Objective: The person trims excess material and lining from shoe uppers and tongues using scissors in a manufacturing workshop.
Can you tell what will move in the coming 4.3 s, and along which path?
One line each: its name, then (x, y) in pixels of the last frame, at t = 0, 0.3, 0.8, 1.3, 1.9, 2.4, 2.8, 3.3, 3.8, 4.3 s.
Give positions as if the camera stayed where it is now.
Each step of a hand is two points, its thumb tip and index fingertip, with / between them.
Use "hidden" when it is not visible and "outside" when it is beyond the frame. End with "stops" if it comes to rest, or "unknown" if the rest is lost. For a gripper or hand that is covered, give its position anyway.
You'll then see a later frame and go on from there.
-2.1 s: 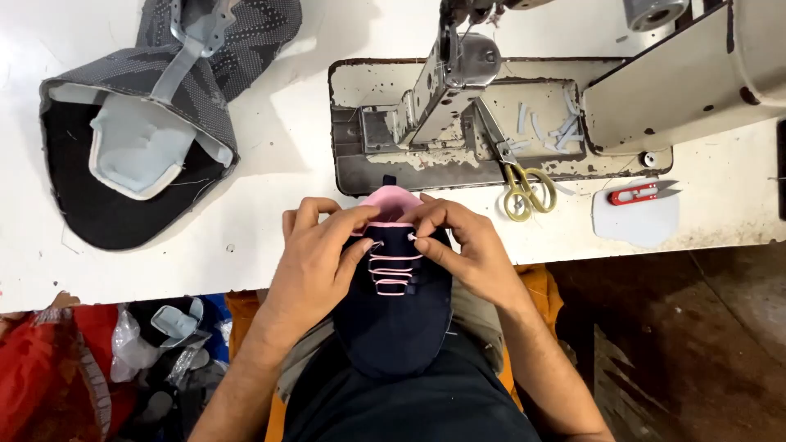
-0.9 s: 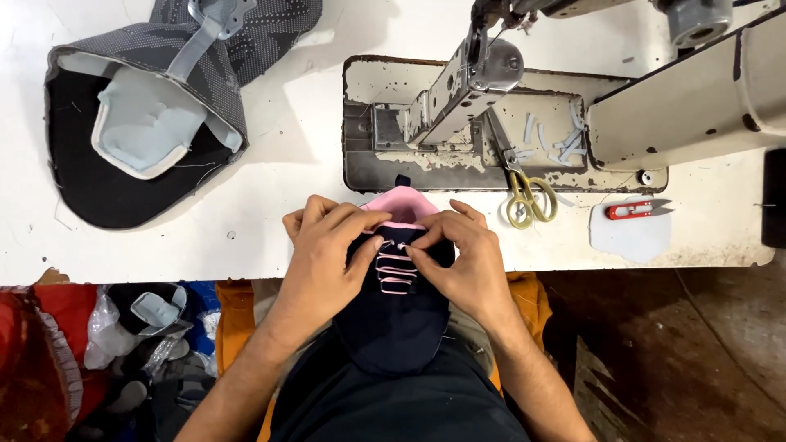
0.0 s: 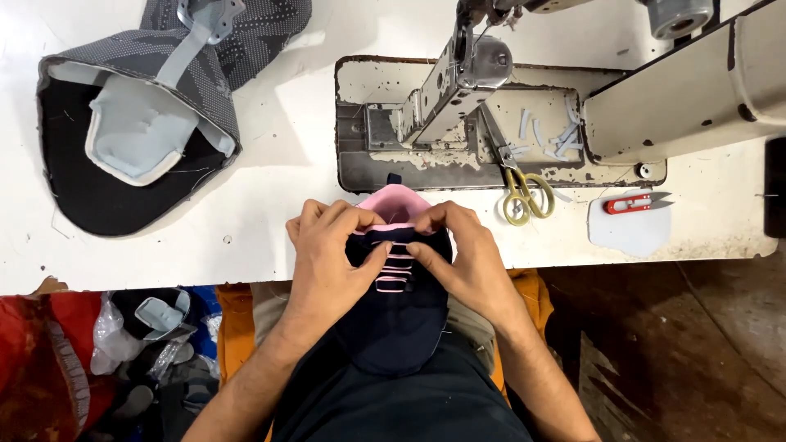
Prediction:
navy shoe upper with pink lining and laces: (393, 282) (392, 283) (393, 284) (391, 284) (391, 285) (391, 284) (394, 284) (425, 240) (414, 189) (415, 188)
left hand: (386, 248)/(377, 228) (388, 250)/(377, 230) (394, 254)/(380, 224) (386, 251)/(375, 231) (379, 252)/(380, 228) (388, 249)/(378, 227) (390, 250)/(381, 229) (419, 166)/(398, 142) (400, 106)/(396, 104) (403, 102)/(399, 104)
right hand: (411, 251)/(423, 227) (406, 253)/(411, 230) (407, 250)/(416, 233) (410, 249)/(411, 231) (408, 250)/(414, 234) (404, 250)/(416, 238) (411, 254)/(417, 234) (454, 159)/(475, 106) (457, 126)/(458, 109) (459, 131)/(453, 129)

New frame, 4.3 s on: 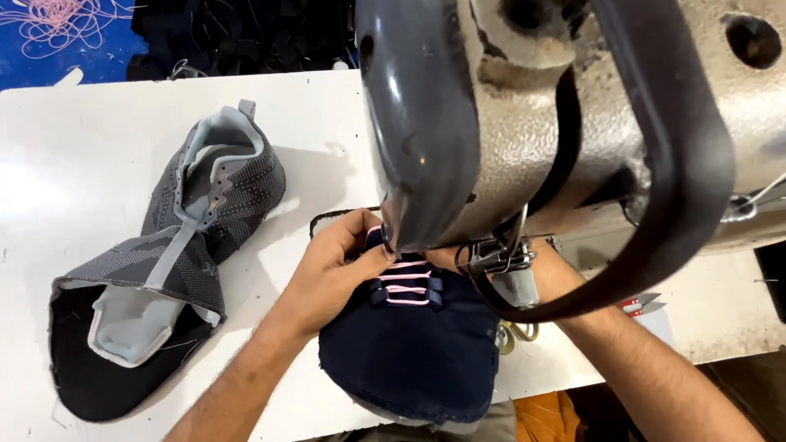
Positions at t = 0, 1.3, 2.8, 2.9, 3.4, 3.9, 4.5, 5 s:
navy shoe upper with pink lining and laces: (410, 325) (408, 308) (410, 319) (407, 316) (405, 301) (403, 303) (415, 325) (414, 319)
left hand: (392, 251)/(389, 249) (390, 262)/(369, 213) (389, 268)/(366, 230) (335, 260)/(325, 240) (551, 426)/(549, 411) (531, 408)/(520, 377) (776, 337)/outside unknown
right hand: (447, 266)/(442, 259) (419, 237)/(415, 216) (433, 248)/(432, 231) (433, 248)/(430, 231) (434, 238)/(433, 223) (431, 239)/(430, 222) (748, 244)/(730, 238) outside/(752, 256)

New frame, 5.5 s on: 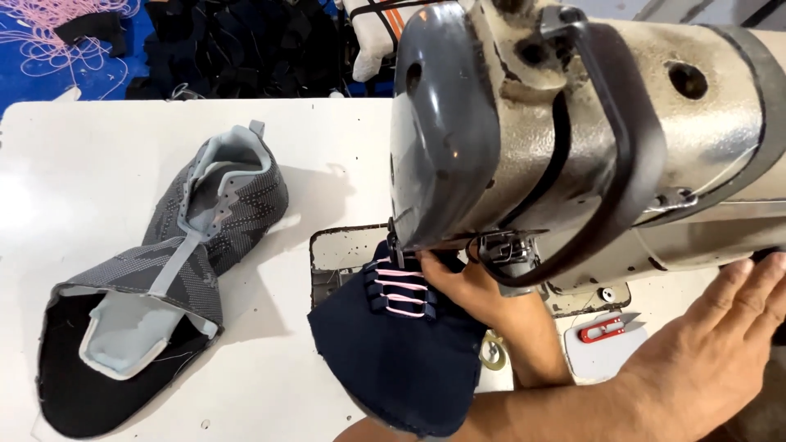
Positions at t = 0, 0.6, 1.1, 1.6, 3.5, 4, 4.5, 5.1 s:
navy shoe upper with pink lining and laces: (398, 335) (394, 327) (393, 322) (397, 327) (332, 373) (309, 378) (297, 373) (271, 371)
scissors with brass handles: (493, 350) (493, 350) (493, 350) (493, 350) (493, 350) (510, 355) (498, 388) outside
right hand: (733, 297)/(753, 265) (714, 306)/(702, 288) (709, 314)/(708, 290) (619, 291)/(622, 267) unknown

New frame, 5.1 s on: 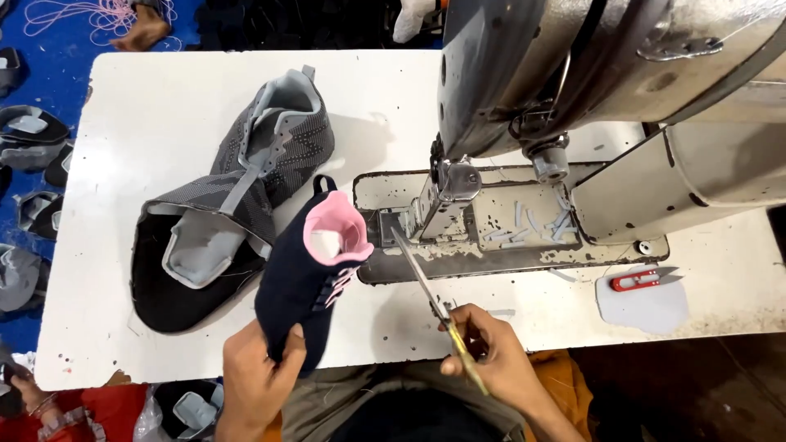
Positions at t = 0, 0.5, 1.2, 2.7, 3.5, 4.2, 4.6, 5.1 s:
navy shoe upper with pink lining and laces: (309, 280) (310, 283) (330, 290) (338, 307) (346, 329) stops
scissors with brass handles: (442, 313) (440, 347) (434, 368) (463, 338) (440, 332) (483, 332) (463, 327) (423, 327)
left hand: (297, 329)/(291, 327) (278, 330)/(268, 313) (295, 323)/(292, 298) (318, 348)/(315, 306) (314, 346)/(324, 309) stops
right hand: (436, 371)/(444, 332) (436, 413)/(457, 348) (441, 422)/(449, 368) (454, 368)/(478, 334) (448, 359)/(464, 324) (458, 353)/(478, 323) (448, 350)/(469, 324) (459, 342)/(452, 316)

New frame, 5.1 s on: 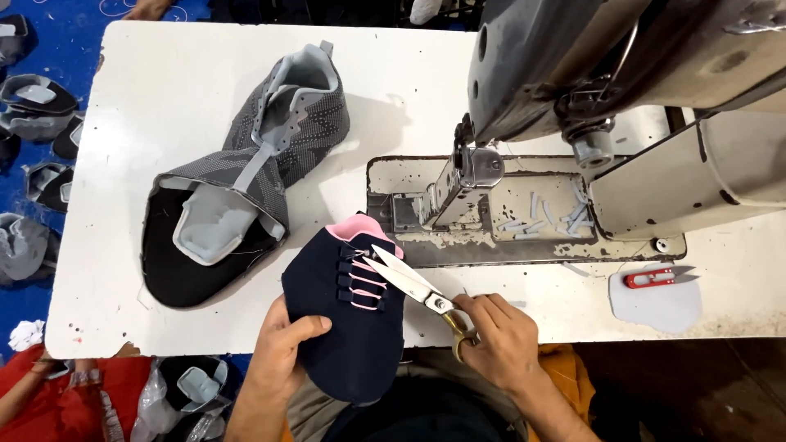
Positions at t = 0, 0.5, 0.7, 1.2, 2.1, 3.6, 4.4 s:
navy shoe upper with pink lining and laces: (345, 308) (345, 308) (345, 308) (343, 306) (337, 306) (351, 285) (208, 266)
scissors with brass handles: (436, 302) (434, 297) (441, 303) (435, 300) (433, 300) (520, 253) (512, 253)
left hand: (323, 322)/(332, 287) (326, 323)/(334, 287) (328, 324)/(335, 288) (324, 321)/(328, 283) (319, 322)/(321, 281) (327, 317)/(327, 287) (204, 307)/(167, 262)
right hand: (463, 326)/(458, 300) (463, 319)/(455, 300) (445, 322)/(455, 301) (460, 320)/(457, 299) (439, 325)/(446, 307) (532, 291)/(538, 260) (514, 290)/(525, 260)

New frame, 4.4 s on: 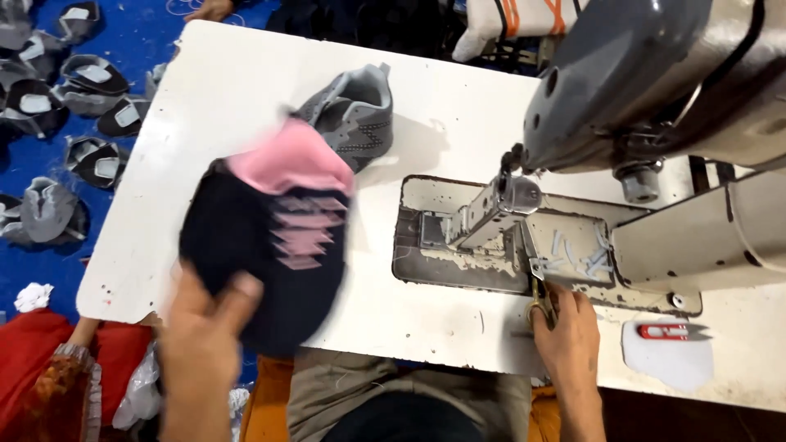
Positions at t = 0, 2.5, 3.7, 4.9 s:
navy shoe upper with pink lining and laces: (270, 236) hidden (162, 96) (162, 96)
scissors with brass handles: (538, 273) (536, 239) (553, 290) (391, 247)
right hand: (535, 310)/(550, 282) (714, 371)/(729, 374) (535, 344)/(531, 327) (370, 293)/(406, 267)

